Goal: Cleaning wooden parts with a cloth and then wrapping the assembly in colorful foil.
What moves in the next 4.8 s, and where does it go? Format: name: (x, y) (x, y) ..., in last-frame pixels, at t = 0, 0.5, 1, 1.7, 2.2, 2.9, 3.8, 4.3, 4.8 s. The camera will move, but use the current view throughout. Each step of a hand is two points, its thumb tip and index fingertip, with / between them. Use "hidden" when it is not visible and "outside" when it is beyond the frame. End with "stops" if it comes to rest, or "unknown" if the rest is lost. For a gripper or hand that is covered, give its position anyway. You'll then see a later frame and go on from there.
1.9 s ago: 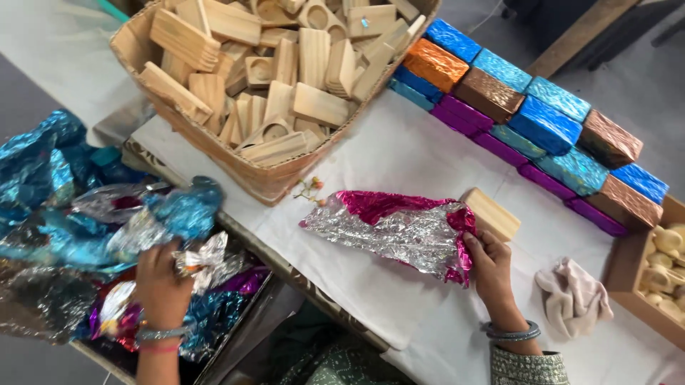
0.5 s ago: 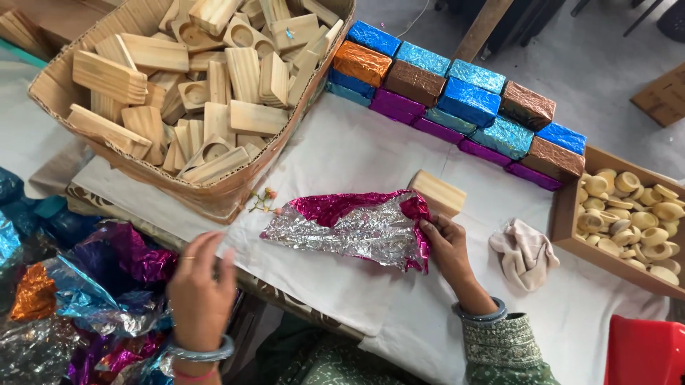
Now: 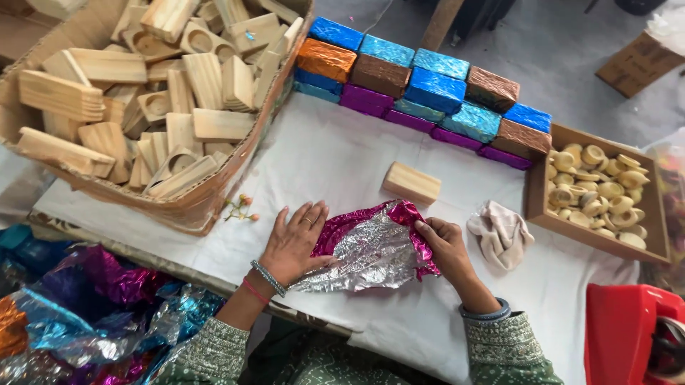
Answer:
magenta and silver foil sheet: (364, 249) (370, 257) (365, 261) (383, 233) (398, 241) (395, 212) (392, 213) (402, 209) (396, 223)
wooden block assembly: (412, 183) (412, 183) (412, 183) (412, 183) (418, 185) (493, 180) stops
pale pink cloth: (500, 234) (500, 234) (500, 234) (500, 234) (500, 234) hidden (447, 200) (378, 208) (490, 277)
left hand: (332, 258)/(327, 204) (338, 227)/(333, 229) (308, 194)/(301, 223) (386, 297)/(391, 236) (397, 241)/(392, 218) (407, 242)/(402, 199) (385, 225)/(368, 173) (371, 211)/(373, 176) (373, 205)/(373, 175)
right hand: (420, 224)/(412, 228) (428, 235)/(442, 214) (432, 241)/(427, 231) (426, 248)/(427, 232) (428, 199)/(434, 168) (482, 246)/(488, 219) (450, 221)/(451, 195) (383, 242)/(383, 227) (505, 300)/(494, 283)

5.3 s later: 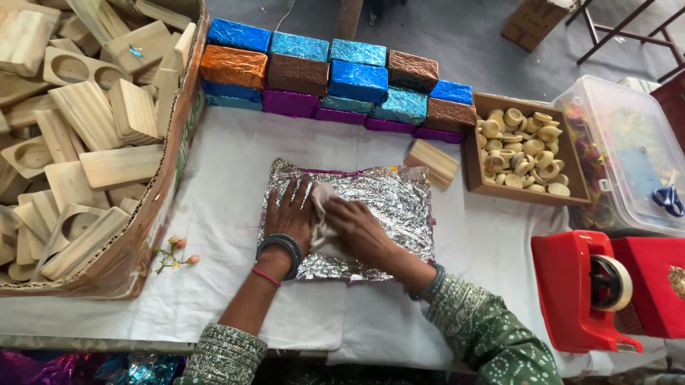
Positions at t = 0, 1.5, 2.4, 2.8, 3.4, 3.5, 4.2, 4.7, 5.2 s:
magenta and silver foil sheet: (351, 219) (347, 224) (348, 230) (350, 230) (348, 223) (347, 223) (344, 240) (344, 240) (345, 232)
wooden block assembly: (431, 163) (431, 163) (431, 163) (431, 163) (440, 149) (431, 150) (352, 215) stops
pale pink cloth: (322, 217) (304, 210) (418, 247) (475, 253) stops
left hand: (317, 219)/(313, 186) (295, 192)/(292, 175) (305, 205)/(296, 176) (345, 228)/(336, 197) (366, 253)/(364, 215) (367, 254)/(364, 216) (325, 208)/(321, 195) (327, 224)/(319, 202) (341, 291)/(346, 250)
right hand: (330, 239)/(322, 213) (327, 209)/(317, 194) (436, 274)/(426, 259) (465, 216)/(467, 193) (439, 168)/(453, 145) (429, 175)/(447, 138) (358, 236)/(353, 193) (384, 295)/(378, 262) (399, 268)/(398, 263)

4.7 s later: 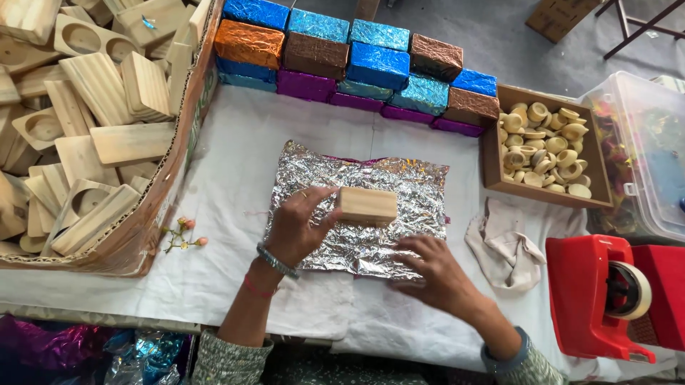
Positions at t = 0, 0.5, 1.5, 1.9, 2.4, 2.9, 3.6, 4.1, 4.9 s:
magenta and silver foil sheet: (359, 230) (359, 219) (364, 187) (367, 184) (367, 180) (365, 185) (366, 182) (360, 187) (365, 192)
left hand: (341, 210)/(335, 187) (351, 278)/(358, 237) (306, 171)/(307, 165) (379, 206)/(379, 192) (378, 216)/(379, 181) (334, 209)/(317, 173) (374, 218)/(377, 189) (373, 215)/(374, 192) (375, 215)/(367, 200)
right hand: (395, 285)/(391, 252) (412, 260)/(412, 255) (416, 185)/(415, 186) (412, 183)/(410, 185) (408, 192)/(414, 172) (378, 219)/(382, 181) (381, 222)/(385, 181) (382, 167)/(379, 147) (385, 200)/(379, 190)

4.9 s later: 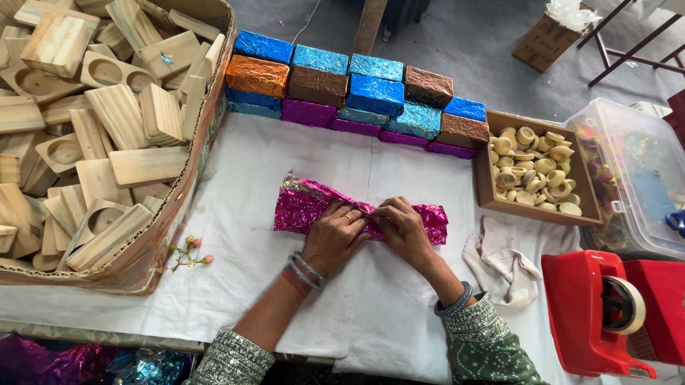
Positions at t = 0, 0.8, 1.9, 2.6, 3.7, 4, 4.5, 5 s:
left hand: (370, 236)/(362, 222) (330, 214)/(338, 208) (360, 229)/(368, 211) (357, 231)/(369, 213) (370, 233)/(371, 201) (367, 224)/(370, 207) (359, 235)/(360, 219) (359, 235)/(360, 223)
right hand: (378, 221)/(373, 211) (376, 224)/(373, 218) (397, 232)/(395, 213) (449, 221)/(444, 211) (388, 229)/(388, 213) (390, 226)/(392, 219) (398, 240)/(398, 232) (411, 238)/(415, 234)

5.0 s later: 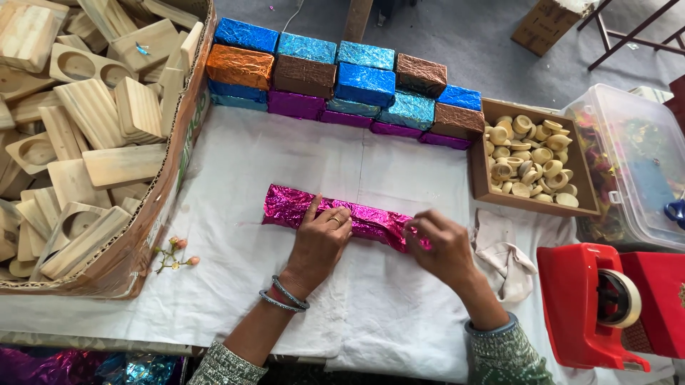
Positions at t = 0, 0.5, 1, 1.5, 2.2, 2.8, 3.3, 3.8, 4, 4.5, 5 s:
left hand: (350, 232)/(351, 219) (320, 229)/(320, 220) (317, 224)/(312, 181) (247, 203)/(251, 181) (257, 218)/(249, 200) (241, 217)/(239, 219) (247, 202)/(242, 168) (333, 229)/(338, 212) (323, 229)/(322, 224) (319, 214)/(327, 202) (301, 219)/(305, 218)
right hand: (404, 234)/(407, 230) (348, 236)/(345, 200) (348, 236)/(345, 204) (348, 237)/(344, 204) (348, 238)/(345, 204) (349, 237)/(344, 204) (348, 238)/(343, 205) (351, 236)/(346, 206) (351, 236)/(344, 206) stops

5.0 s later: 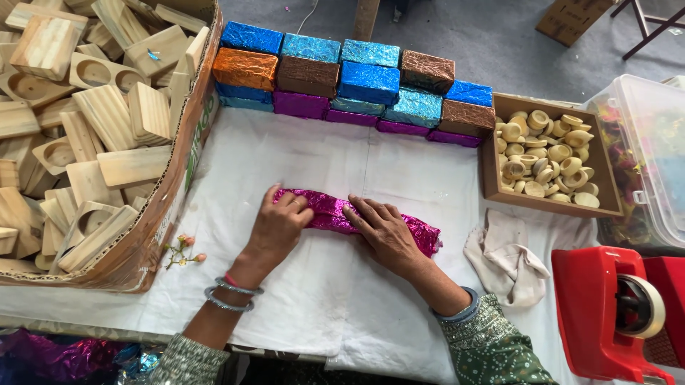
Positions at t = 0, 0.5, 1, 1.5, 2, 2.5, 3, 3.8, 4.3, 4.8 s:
left hand: (303, 215)/(308, 215) (347, 231)/(357, 204) (346, 228)/(354, 215) (345, 227)/(353, 214) (339, 229)/(343, 221) (304, 229)/(306, 210) (302, 234)/(296, 204) (300, 218)/(295, 212) (237, 199)/(230, 187) (245, 211)/(232, 196)
right hand: (357, 235)/(343, 205) (356, 236)/(359, 197) (423, 243)/(419, 232) (424, 230)/(422, 224) (353, 217)/(353, 209) (354, 225)/(331, 213) (353, 225)/(331, 209) (332, 225)/(331, 211) stops

